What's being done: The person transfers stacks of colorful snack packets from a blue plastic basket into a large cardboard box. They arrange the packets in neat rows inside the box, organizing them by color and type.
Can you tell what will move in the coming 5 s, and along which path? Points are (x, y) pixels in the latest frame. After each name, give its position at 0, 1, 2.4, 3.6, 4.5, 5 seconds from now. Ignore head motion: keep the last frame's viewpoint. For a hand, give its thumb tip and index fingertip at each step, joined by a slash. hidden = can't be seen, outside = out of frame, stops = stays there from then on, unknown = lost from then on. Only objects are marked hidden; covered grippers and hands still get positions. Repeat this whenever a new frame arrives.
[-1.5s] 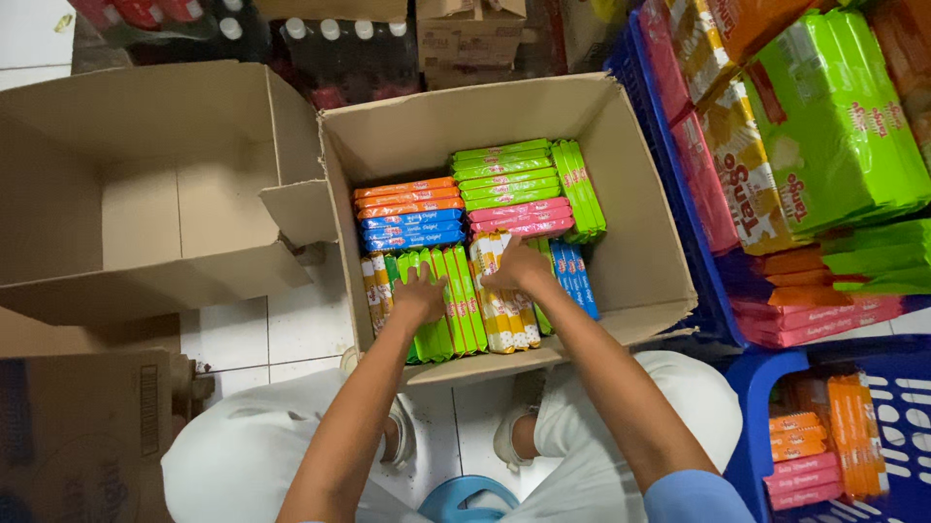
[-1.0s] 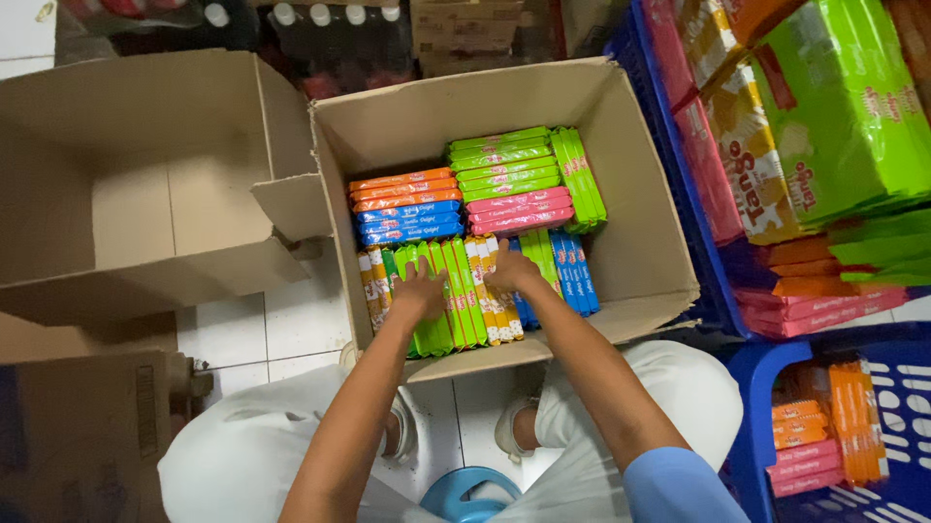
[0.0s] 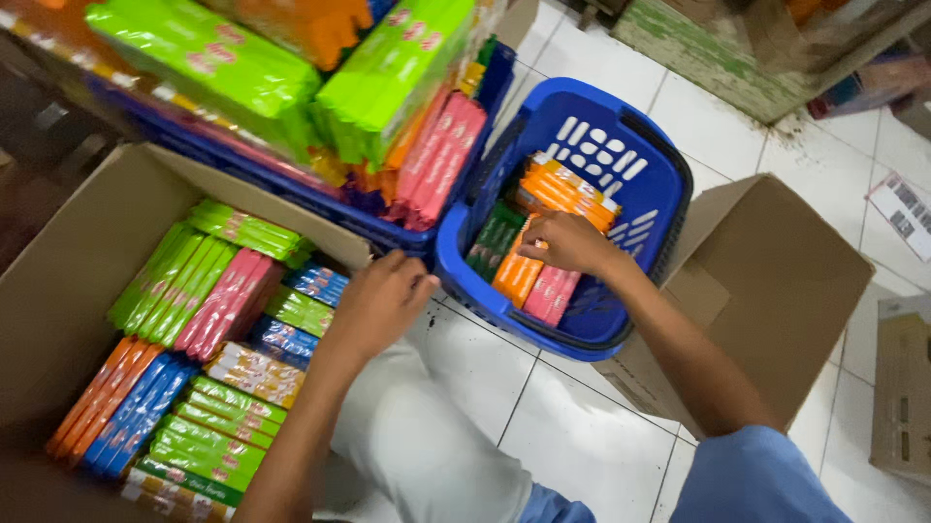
orange wafer packet stack: (519, 270) (518, 265) (262, 341) (276, 348) stops
left hand: (435, 279)/(419, 287) (481, 298)/(478, 270) (275, 392)/(256, 370) (279, 381)/(265, 387) (513, 314)/(504, 294) (505, 311)/(490, 299)
right hand: (517, 250)/(523, 251) (540, 271)/(504, 257) (229, 363)/(258, 307) (230, 306)/(236, 307) (553, 281)/(530, 272) (579, 287)/(542, 263)

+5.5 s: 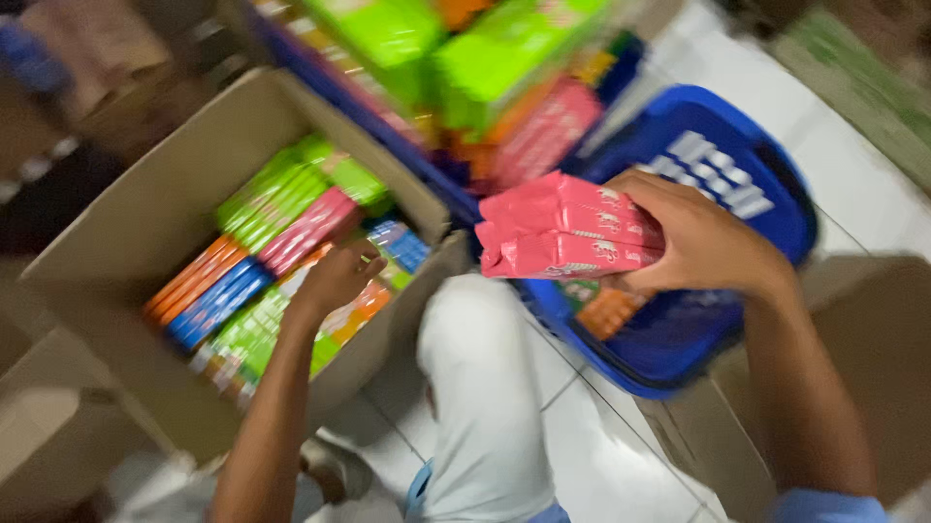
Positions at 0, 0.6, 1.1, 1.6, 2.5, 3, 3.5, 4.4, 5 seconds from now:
pink wafer packet stack: (564, 228) (331, 229) (367, 257) (363, 252) (377, 262) (350, 261) stops
orange wafer packet stack: (657, 222) (657, 222) (657, 222) (657, 222) (657, 222) (657, 222) (650, 223) (601, 218) (620, 255)
left hand: (384, 262)/(378, 267) (347, 320)/(342, 292) (347, 321)/(340, 295) (346, 319)/(338, 295) (345, 317)/(337, 295) (358, 289)/(356, 298) (545, 278)/(551, 249) (508, 266)/(507, 240) (431, 270)/(430, 279)
right hand: (618, 280)/(596, 211) (304, 246)/(339, 203) (352, 266)/(374, 230) (349, 261)/(369, 231) (376, 262)/(380, 241) (323, 257)/(345, 262) (649, 274)/(678, 239) (593, 226)/(603, 199) (619, 300)/(632, 253)

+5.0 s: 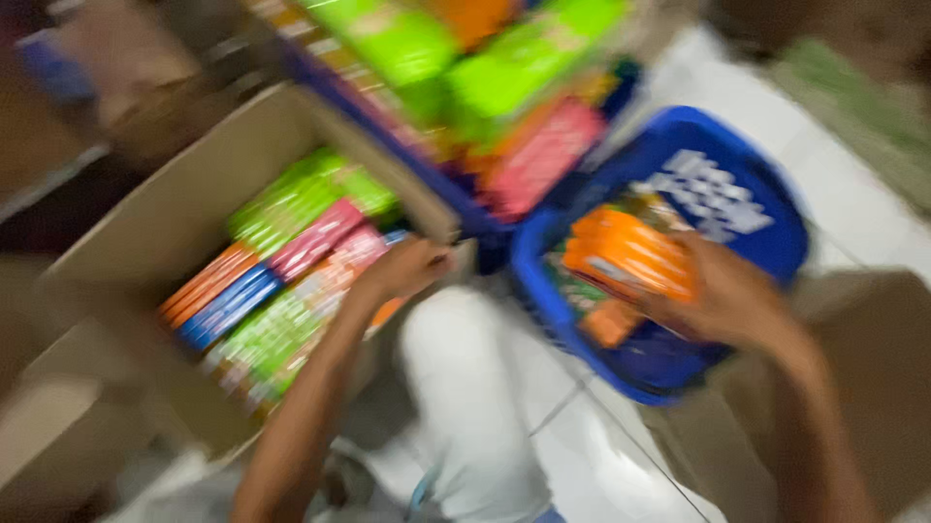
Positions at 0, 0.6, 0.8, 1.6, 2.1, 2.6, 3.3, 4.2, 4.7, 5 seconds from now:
orange wafer packet stack: (628, 257) (361, 171) (396, 205) (408, 235) stops
left hand: (446, 265)/(444, 274) (369, 286)/(364, 263) (372, 278)/(374, 249) (370, 288)/(378, 260) (375, 272)/(381, 245) (385, 244)/(379, 226) (378, 218)/(383, 196) (372, 243)/(367, 226) (375, 234)/(365, 225) (379, 232)/(371, 207)
right hand: (625, 296)/(640, 255) (354, 202)/(364, 137) (367, 215)/(397, 164) (394, 240)/(393, 198) (396, 235)/(397, 185) (386, 217)/(404, 184) (391, 246)/(406, 192) (392, 251)/(414, 195) (369, 210)/(412, 203) (373, 208)/(395, 201)

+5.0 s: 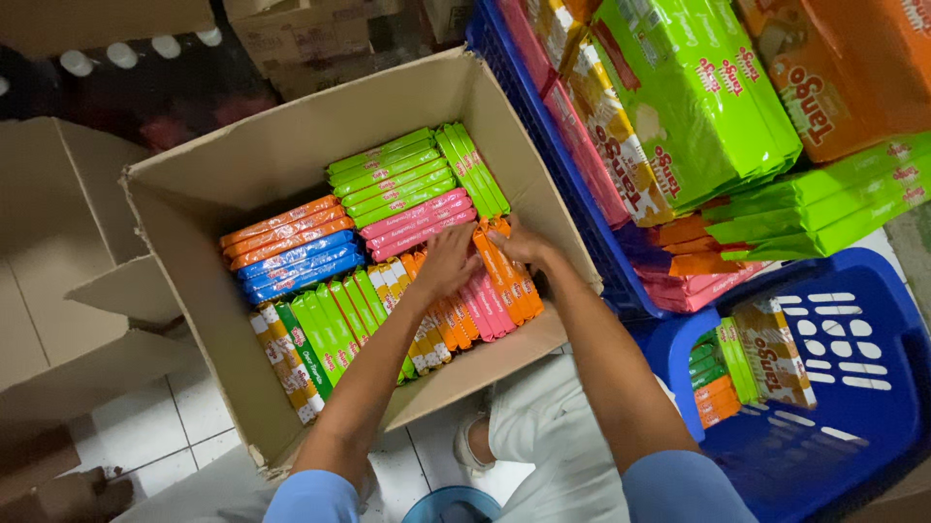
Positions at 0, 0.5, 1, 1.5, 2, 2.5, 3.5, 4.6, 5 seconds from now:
yellow-and-white Tango wafer packet: (772, 353) (772, 353) (772, 353) (772, 353) (772, 353) (780, 340) (501, 197) (531, 237) (460, 222)
left hand: (481, 257)/(477, 225) (483, 238)/(478, 226) (484, 243)/(480, 231) (566, 279)/(558, 273) (712, 369)/(719, 346) (721, 374)/(716, 348) (339, 308)/(334, 297) (352, 313)/(356, 309) (341, 298)/(334, 280)
right hand: (485, 230)/(501, 223) (490, 226)/(506, 223) (507, 271)/(510, 280) (579, 316)/(583, 329) (757, 374)/(800, 357) (767, 365)/(767, 345) (518, 211)/(533, 194) (538, 237)/(545, 235) (487, 236)/(485, 211)

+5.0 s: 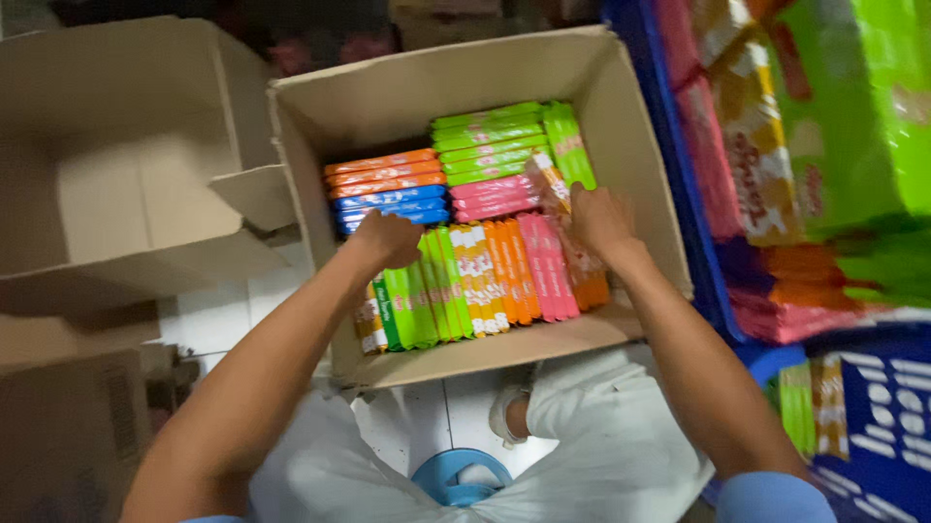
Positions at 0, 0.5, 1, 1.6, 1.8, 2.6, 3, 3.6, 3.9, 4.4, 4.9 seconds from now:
yellow-and-white Tango wafer packet: (560, 206) (352, 131) (350, 148) (343, 147) (339, 149) (369, 150) (363, 146) (371, 152) (361, 147) stops
left hand: (419, 254)/(415, 235) (296, 161)/(276, 109) stops
right hand: (578, 226)/(580, 201) (395, 136)/(390, 126) (387, 150)/(389, 154) (375, 149)/(370, 151) (381, 158)/(369, 156) (414, 153)/(417, 151) (412, 144)/(412, 150) (416, 146)/(418, 153) (414, 146)/(410, 149) (409, 148)/(412, 149) (417, 149)/(421, 144)

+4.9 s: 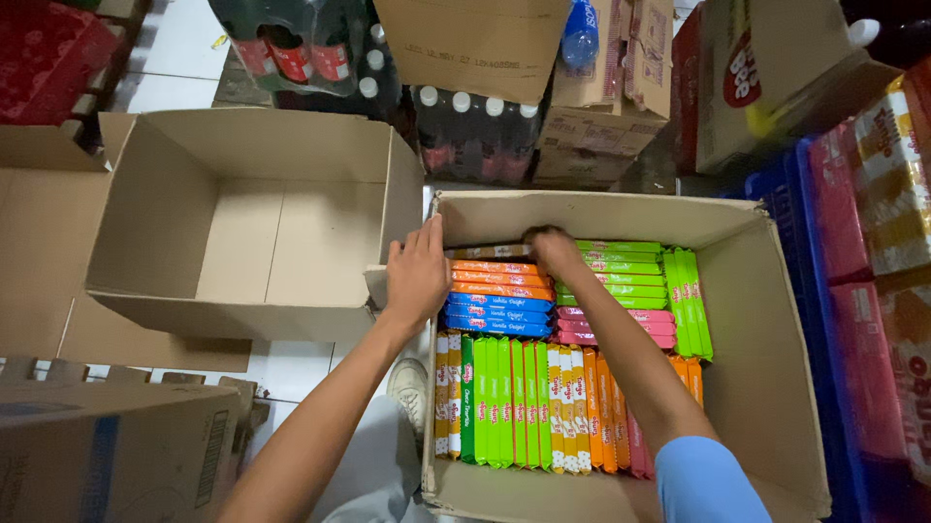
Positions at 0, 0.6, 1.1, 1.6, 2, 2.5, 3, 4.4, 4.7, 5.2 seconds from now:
pair of yellow-and-white Tango wafer packets: hidden hidden hidden hidden hidden outside outside outside (666, 430) (496, 245)
left hand: (442, 258)/(439, 216) (441, 262)/(437, 217) (440, 261)/(436, 218) (440, 260)/(438, 216) (457, 270)/(457, 234) outside outside outside (663, 447)/(635, 419) (450, 317)/(451, 264)
right hand: (535, 257)/(540, 253) (536, 268)/(536, 258) (513, 262)/(514, 255) (520, 270)/(519, 266) (622, 362)/(622, 349) outside outside outside (683, 482)/(709, 387) (521, 265)/(510, 233)

